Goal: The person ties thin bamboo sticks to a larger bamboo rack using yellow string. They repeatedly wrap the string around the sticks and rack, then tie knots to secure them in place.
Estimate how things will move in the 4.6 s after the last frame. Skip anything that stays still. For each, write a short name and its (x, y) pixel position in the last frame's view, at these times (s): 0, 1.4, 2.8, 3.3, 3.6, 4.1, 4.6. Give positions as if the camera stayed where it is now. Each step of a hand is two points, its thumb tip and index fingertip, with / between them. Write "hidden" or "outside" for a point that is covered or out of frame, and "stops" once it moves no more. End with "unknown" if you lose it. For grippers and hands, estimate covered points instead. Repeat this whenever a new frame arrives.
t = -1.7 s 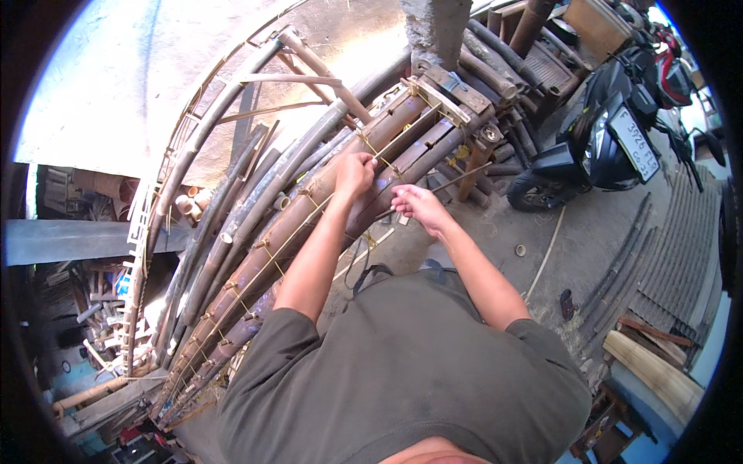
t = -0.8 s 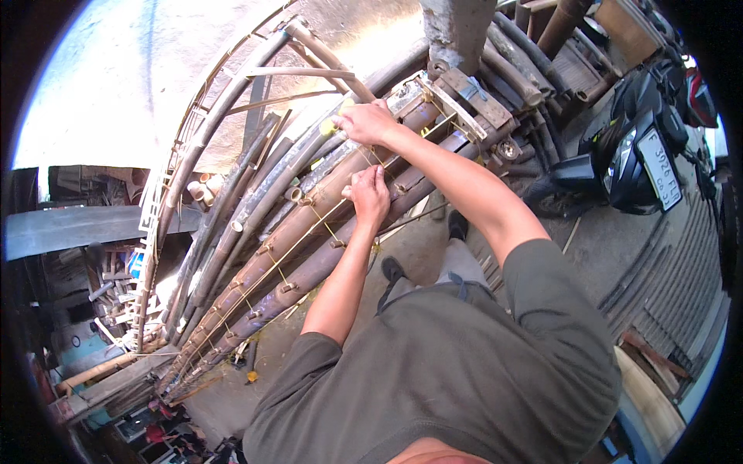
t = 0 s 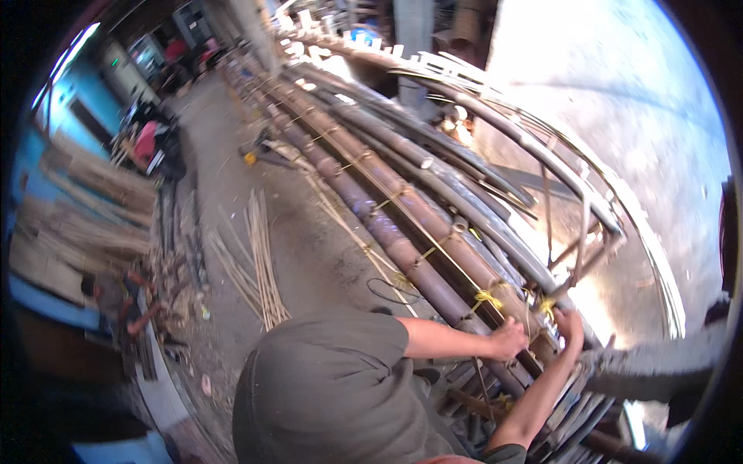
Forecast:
yellow string: (536, 319) (557, 366) (583, 378) (583, 378) (537, 350) (525, 338) (525, 338)
yellow string: (562, 377) (562, 377) (531, 413) (554, 380) (559, 376) stops
yellow string: (482, 302) (482, 302) (482, 302) (482, 302) (482, 302) (477, 296) (480, 273)
left hand: (520, 344)/(518, 346) (563, 296)/(559, 297) (547, 374)/(543, 376) (571, 337)/(569, 336) (564, 309)/(559, 304) (468, 297)/(475, 291) (475, 292)/(474, 295)
right hand: (559, 300)/(555, 304) (460, 367)/(455, 380) (532, 406)/(533, 415) (507, 407)/(504, 417) (492, 395)/(496, 399) (474, 343)/(468, 332) (503, 257)/(501, 267)

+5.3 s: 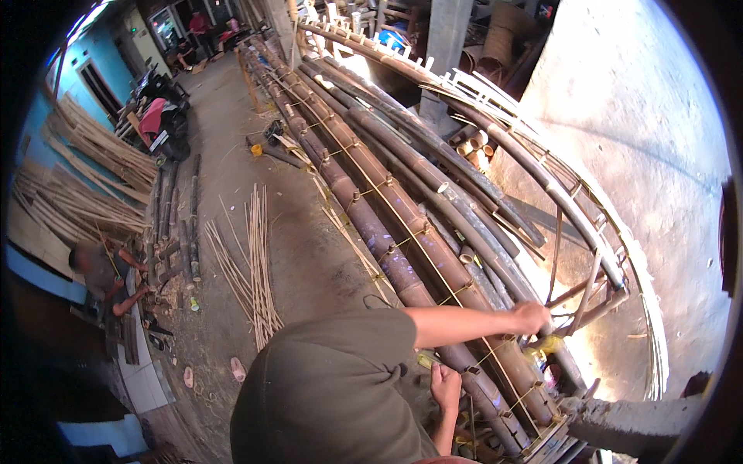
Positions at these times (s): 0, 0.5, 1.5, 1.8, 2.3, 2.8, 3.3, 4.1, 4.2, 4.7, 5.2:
yellow string: (454, 296) (439, 309) (465, 286) (429, 309) (465, 299) (479, 287) (480, 275) (422, 244) stops
yellow string: (410, 238) (410, 238) (410, 238) (410, 238) (410, 238) (410, 238) (410, 238) (415, 276) (425, 174) (407, 246) (416, 240)
left hand: (541, 325)/(537, 328) (510, 303)/(506, 302) (463, 297)/(462, 299) (461, 293)/(459, 293) (495, 272)/(491, 275) (469, 272)/(486, 255) (407, 192)/(415, 194) (418, 246)/(422, 241) (421, 240)/(426, 237) (422, 238)/(421, 240) (458, 228)/(464, 228)
right hand: (437, 365)/(439, 378) (431, 352)/(429, 359) (494, 275)/(492, 286) (396, 307)/(396, 320) (457, 338)/(447, 334) (493, 296)/(486, 295) (491, 260)/(484, 259) (415, 256)/(413, 245) (426, 201)/(421, 200) (364, 244)/(362, 259) (354, 243)/(363, 240)

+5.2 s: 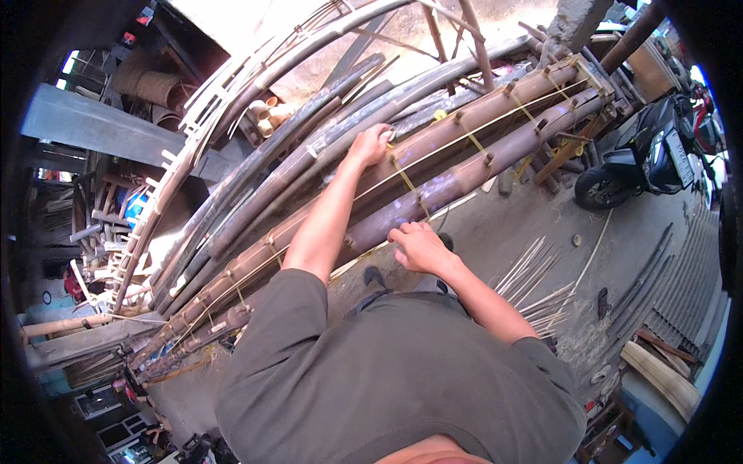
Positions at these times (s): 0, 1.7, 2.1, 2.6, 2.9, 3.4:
yellow string: (405, 179) (343, 214) (332, 217) stops
yellow string: (338, 218) (338, 218) (292, 259) (246, 217) (284, 274) (286, 257)
left hand: (386, 132)/(383, 127) (299, 148)/(305, 151) (292, 249)/(289, 241) (294, 244)/(299, 241) (277, 232)/(284, 231) (270, 206)/(272, 201)
right hand: (400, 252)/(397, 242) (423, 260)/(410, 258) (314, 259)/(302, 269) (252, 253)/(271, 267) (292, 302)/(308, 305) (297, 307)/(300, 299)

